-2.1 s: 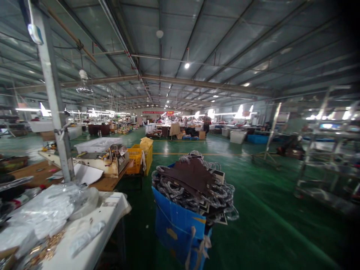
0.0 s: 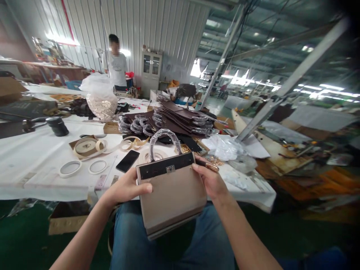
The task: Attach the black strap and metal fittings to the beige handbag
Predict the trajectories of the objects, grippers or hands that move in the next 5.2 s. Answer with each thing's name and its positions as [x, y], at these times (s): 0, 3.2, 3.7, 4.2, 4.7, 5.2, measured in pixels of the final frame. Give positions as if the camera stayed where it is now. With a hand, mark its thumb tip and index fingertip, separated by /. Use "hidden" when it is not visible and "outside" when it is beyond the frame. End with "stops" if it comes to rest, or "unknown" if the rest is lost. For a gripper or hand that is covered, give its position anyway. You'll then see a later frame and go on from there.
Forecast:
beige and brown handbag: [172, 194] [159, 180] [160, 181] [156, 182] [154, 180] [155, 179]
small metal fitting: hidden [213, 161] [167, 160] [141, 158] stops
left hand: [152, 187]/[157, 173] [148, 159]/[147, 158] [145, 159]/[147, 157] [142, 161]/[141, 157] stops
right hand: [193, 165]/[191, 156] [214, 164]/[212, 164] [172, 159]/[168, 162] [144, 161]/[142, 159] stops

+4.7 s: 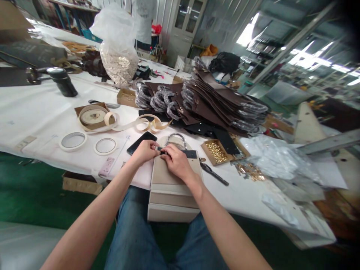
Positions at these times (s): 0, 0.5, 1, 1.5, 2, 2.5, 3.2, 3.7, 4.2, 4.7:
beige and brown handbag: [173, 185] [174, 184] [177, 186] [176, 186] [176, 186] [176, 185] [176, 185] [177, 185] [181, 187] [179, 187]
left hand: [159, 154]/[160, 148] [160, 153]/[160, 148] [162, 153]/[161, 148] [165, 154]/[160, 148] [162, 153]/[160, 147] [163, 153]/[160, 147] [162, 153]/[160, 147] [163, 152]/[160, 147] [167, 154]/[161, 147] [168, 155]/[163, 147]
right hand: [163, 154]/[160, 153] [163, 154]/[160, 153] [169, 151]/[166, 145] [162, 151]/[162, 150] [164, 153]/[162, 152] [164, 155]/[164, 151] [164, 155]/[163, 155] [164, 155]/[162, 157] [169, 153]/[165, 157] [243, 172]/[236, 169]

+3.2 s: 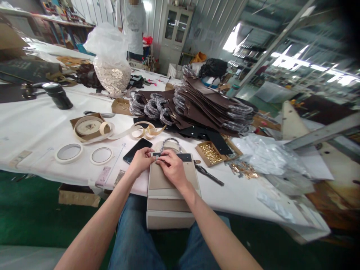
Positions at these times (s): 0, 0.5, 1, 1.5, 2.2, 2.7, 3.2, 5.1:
beige and brown handbag: [171, 189] [172, 189] [176, 191] [175, 190] [175, 190] [168, 187] [164, 186] [164, 188]
black pliers: [209, 175] [209, 175] [209, 175] [209, 175] [222, 172] [171, 145] [161, 150] [159, 148]
right hand: [159, 160]/[157, 160] [159, 160]/[156, 162] [163, 158]/[159, 162] [232, 171]/[226, 169] [227, 163]/[221, 160] [163, 134]/[166, 143] [154, 135]/[159, 150] [158, 124]/[165, 140]

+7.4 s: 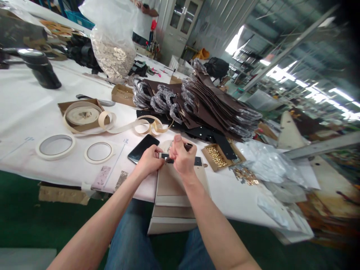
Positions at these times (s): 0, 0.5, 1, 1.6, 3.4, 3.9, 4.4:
beige and brown handbag: [174, 194] [177, 187] [187, 201] [195, 199] hidden hidden hidden
black pliers: [179, 152] [176, 150] [229, 173] [245, 199] stops
small metal fitting: [164, 156] [160, 155] [168, 162] [178, 162] hidden hidden hidden
small metal fitting: hidden hidden hidden hidden hidden [275, 187] [247, 178]
left hand: [164, 162]/[162, 154] [163, 163]/[163, 154] [168, 162]/[166, 153] [174, 162]/[169, 154] unknown
right hand: [175, 134]/[177, 152] [177, 132]/[177, 149] [223, 173]/[226, 175] [225, 178]/[222, 173] [285, 194]/[283, 192] [275, 197]/[274, 189] [250, 184]/[243, 179]

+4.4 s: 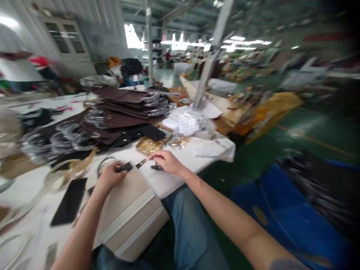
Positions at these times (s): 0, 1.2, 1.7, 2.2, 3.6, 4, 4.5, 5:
beige and brown handbag: hidden [120, 189] [125, 208] [124, 210] [122, 209] stops
small metal fitting: [150, 158] hidden hidden [122, 170] [122, 170] [122, 169] [122, 171] [121, 172]
right hand: [154, 160]/[147, 161] [127, 171]/[126, 171] [124, 173]/[123, 172] [122, 174]/[123, 173] [122, 171]/[120, 170] [123, 171]/[119, 168] [122, 175]/[120, 176] [124, 175]/[118, 173]

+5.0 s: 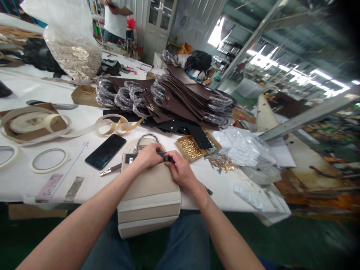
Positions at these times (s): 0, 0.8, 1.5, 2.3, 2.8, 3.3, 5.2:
black pliers: [208, 191] [208, 191] [208, 176] [165, 150] [175, 157] hidden [164, 152]
right hand: [168, 162]/[165, 157] [170, 163]/[164, 160] [213, 158]/[208, 159] [167, 135]/[169, 150] [183, 138]/[181, 155] unknown

